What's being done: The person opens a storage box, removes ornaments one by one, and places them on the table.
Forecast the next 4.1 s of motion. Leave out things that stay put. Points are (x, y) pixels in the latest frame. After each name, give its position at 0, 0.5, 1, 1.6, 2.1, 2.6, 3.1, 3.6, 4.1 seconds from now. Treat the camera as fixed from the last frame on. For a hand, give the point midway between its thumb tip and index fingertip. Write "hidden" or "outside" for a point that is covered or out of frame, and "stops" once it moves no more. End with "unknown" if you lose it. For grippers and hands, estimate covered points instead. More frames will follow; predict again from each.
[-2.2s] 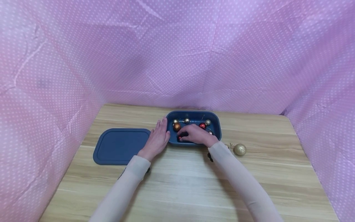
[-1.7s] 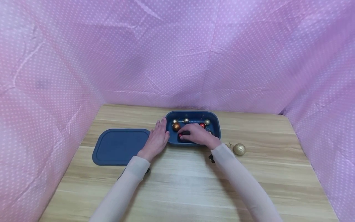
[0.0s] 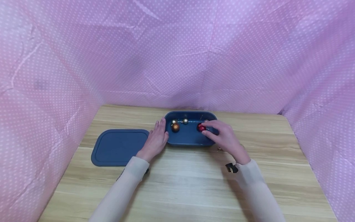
small dark red ornament: (202, 128) (213, 128) (225, 130) (238, 136) (246, 142) (250, 145) (250, 149) stops
right hand: (201, 130) (213, 128) (226, 131) (239, 137) (247, 143) (250, 146) (251, 149) (251, 151) (253, 148)

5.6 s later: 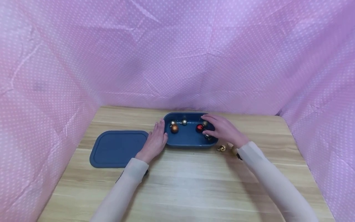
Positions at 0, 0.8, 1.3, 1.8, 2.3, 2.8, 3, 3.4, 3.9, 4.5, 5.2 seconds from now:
shiny bright red ornament: (200, 128) (200, 128) (200, 128) (200, 127) (201, 124) (202, 125) (203, 125) (209, 126) (217, 127) (230, 131) (243, 138)

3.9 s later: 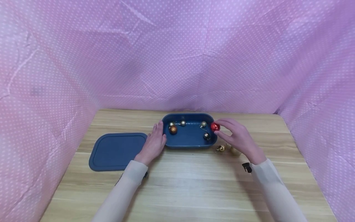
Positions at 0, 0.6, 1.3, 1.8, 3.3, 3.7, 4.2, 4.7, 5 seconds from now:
shiny bright red ornament: (215, 127) (228, 131) (241, 137) (249, 144) (250, 161) stops
right hand: (215, 130) (228, 133) (243, 140) (251, 146) (251, 163) (252, 162) (251, 154) (232, 145) (219, 139)

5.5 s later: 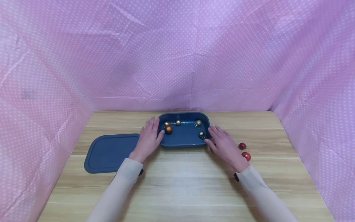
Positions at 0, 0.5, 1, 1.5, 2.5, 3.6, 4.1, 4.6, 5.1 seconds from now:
small shiny gold ornament: (201, 134) (201, 134) (201, 134) (201, 134) (197, 130) (214, 150) (224, 157) (229, 158) (229, 159)
left hand: (161, 126) (191, 125) (199, 130) (202, 132) (197, 130) (214, 151) (227, 160) stops
right hand: (207, 135) (206, 135) (206, 135) (206, 136) (209, 134) (243, 133) (248, 134) stops

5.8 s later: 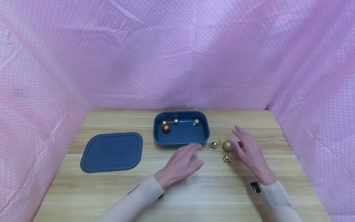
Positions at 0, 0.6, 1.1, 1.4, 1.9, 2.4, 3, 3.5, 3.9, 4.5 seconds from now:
copper orange ornament: (166, 128) (166, 128) (166, 128) (166, 128) (166, 128) (166, 128) (166, 129) (171, 126) (179, 128) (199, 133)
left hand: (202, 155) (169, 134) (156, 130) stops
right hand: (232, 136) (213, 137) (200, 136) (189, 133) (171, 128) (164, 128) (162, 128) (168, 126) (177, 129) (198, 135)

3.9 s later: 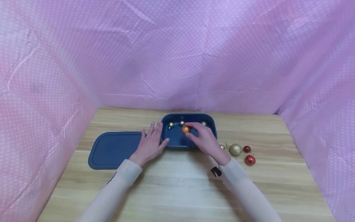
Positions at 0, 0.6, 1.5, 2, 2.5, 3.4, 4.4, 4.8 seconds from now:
copper orange ornament: (186, 129) (206, 135) (221, 151) (224, 158) stops
right hand: (184, 130) (205, 137) (222, 154) (224, 160) (224, 162) (228, 153) (217, 128) (207, 125)

